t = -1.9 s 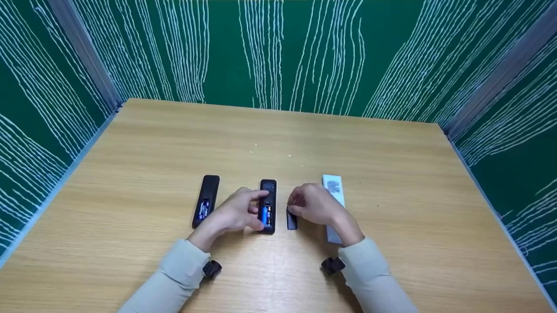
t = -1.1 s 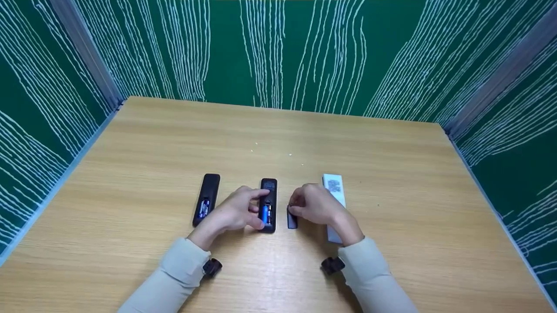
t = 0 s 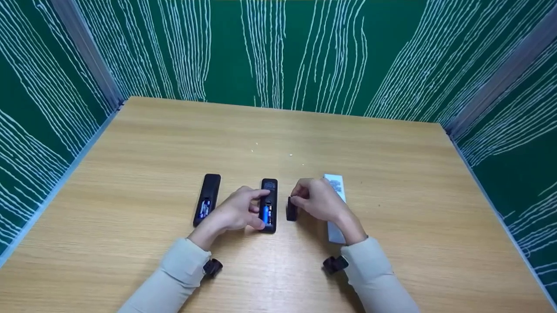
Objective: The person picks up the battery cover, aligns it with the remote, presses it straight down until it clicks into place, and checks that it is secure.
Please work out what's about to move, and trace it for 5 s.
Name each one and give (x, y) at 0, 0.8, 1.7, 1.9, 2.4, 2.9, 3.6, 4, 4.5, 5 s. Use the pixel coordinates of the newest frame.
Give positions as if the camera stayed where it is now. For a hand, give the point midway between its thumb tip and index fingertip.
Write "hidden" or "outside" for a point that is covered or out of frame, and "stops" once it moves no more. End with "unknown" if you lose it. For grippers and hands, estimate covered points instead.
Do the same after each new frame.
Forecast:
black battery cover: (292, 210) (282, 201) (270, 207) (270, 208) (269, 210) stops
right hand: (302, 198) (294, 188) (283, 192) (283, 193) (281, 196) (280, 198) stops

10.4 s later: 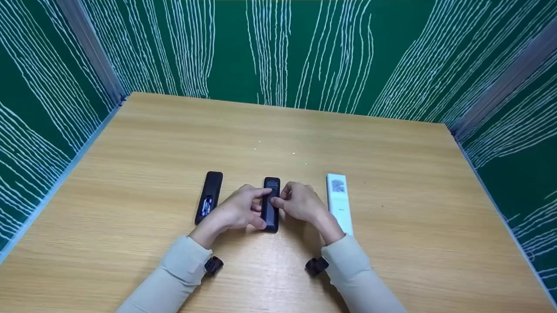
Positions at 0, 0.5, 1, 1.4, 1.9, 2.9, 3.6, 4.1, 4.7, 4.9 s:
right hand: (289, 199) (289, 199) (289, 200) (289, 201) (289, 204) (289, 212) (290, 213) (289, 210) stops

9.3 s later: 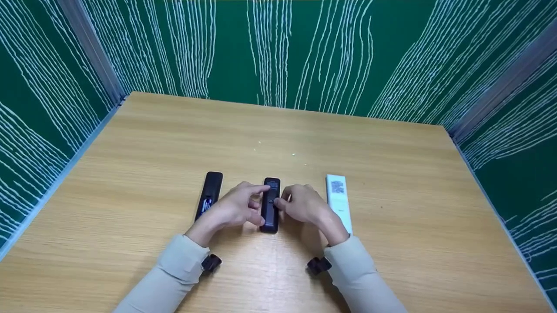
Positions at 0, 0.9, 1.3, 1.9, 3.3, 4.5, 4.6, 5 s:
left hand: (276, 203) (258, 180) (239, 177) (222, 183) (218, 197) (216, 203) stops
right hand: (289, 202) (290, 186) (284, 182) (266, 178) (247, 184) stops

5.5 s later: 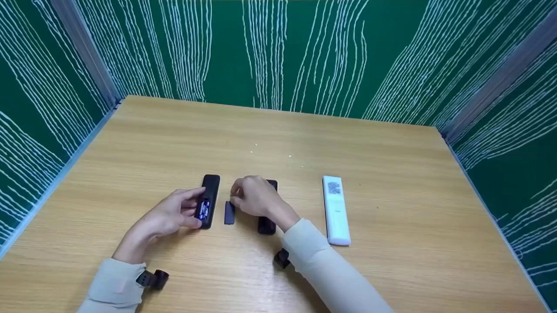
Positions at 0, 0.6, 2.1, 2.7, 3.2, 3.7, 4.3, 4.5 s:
black battery cover: (230, 213) (230, 214) (225, 204) (209, 204) (204, 208) stops
right hand: (243, 195) (241, 201) (237, 192) (224, 190) (219, 193) stops

